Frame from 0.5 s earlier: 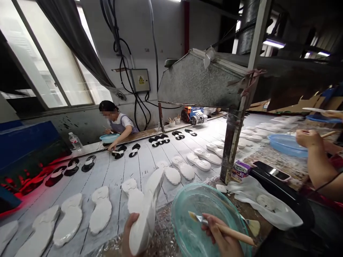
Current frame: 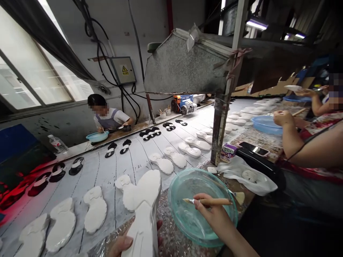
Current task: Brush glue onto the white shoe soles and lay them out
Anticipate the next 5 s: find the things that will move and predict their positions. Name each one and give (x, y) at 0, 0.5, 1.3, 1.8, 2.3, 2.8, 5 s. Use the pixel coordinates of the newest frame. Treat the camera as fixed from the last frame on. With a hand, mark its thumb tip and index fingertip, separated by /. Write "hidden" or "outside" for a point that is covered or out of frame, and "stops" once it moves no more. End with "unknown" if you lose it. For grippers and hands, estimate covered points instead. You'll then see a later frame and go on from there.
wooden-handled glue brush: (207, 202) (192, 203) (206, 251) (212, 236) outside outside hidden
white shoe sole: hidden hidden (157, 221) (152, 222) (144, 213) hidden (153, 217)
right hand: (195, 200)/(193, 200) (188, 212)/(191, 215) (183, 247)/(179, 243) (186, 240)/(182, 238) outside/(171, 253) outside unknown

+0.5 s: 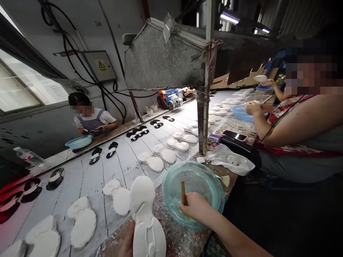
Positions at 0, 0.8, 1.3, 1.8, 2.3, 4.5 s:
wooden-handled glue brush: (184, 196) (199, 237) (202, 222) (172, 254) outside hidden
white shoe sole: hidden (147, 220) (143, 222) (134, 216) hidden (142, 218)
right hand: (181, 204)/(184, 206) (178, 239)/(173, 236) (180, 232)/(175, 231) (169, 253)/(166, 247) outside unknown

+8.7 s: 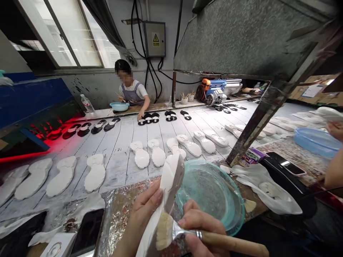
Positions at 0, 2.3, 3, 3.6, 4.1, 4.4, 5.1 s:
wooden-handled glue brush: (210, 239) (175, 236) (182, 224) (230, 205) (198, 193) (206, 194) (213, 194)
white shoe sole: (162, 203) (128, 201) (115, 184) (86, 171) stops
white shoe sole: (176, 148) (176, 148) (176, 148) (163, 151) (162, 151) (160, 153) (153, 159)
left hand: (163, 188)/(167, 180) (138, 168)/(137, 162) (112, 168)/(121, 160) (161, 153)/(159, 152) (162, 154)/(160, 155) unknown
right hand: (188, 233)/(182, 226) (174, 231)/(168, 226) (182, 220)/(175, 223) (211, 189)/(207, 189) (189, 196)/(191, 200) (197, 193)/(196, 199) (200, 192)/(201, 199)

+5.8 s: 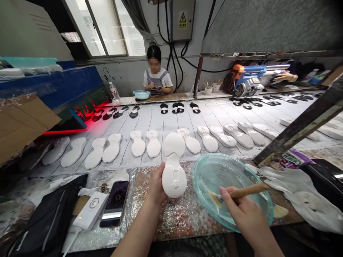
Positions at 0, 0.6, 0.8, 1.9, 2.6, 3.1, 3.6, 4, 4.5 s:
wooden-handled glue brush: (238, 193) (247, 204) (240, 225) (214, 225) (220, 221) (225, 218) (215, 184) (228, 189) (176, 233)
white shoe sole: (174, 165) (178, 168) (181, 169) (178, 166) (184, 173) (188, 177) (156, 171) (173, 179) (178, 183)
left hand: (166, 161)/(174, 163) (167, 162)/(178, 160) (170, 161)/(182, 160) (165, 161)/(174, 161) unknown
right hand: (219, 189)/(222, 201) (225, 194)/(221, 201) (216, 211)/(212, 204) (205, 214)/(201, 211) unknown

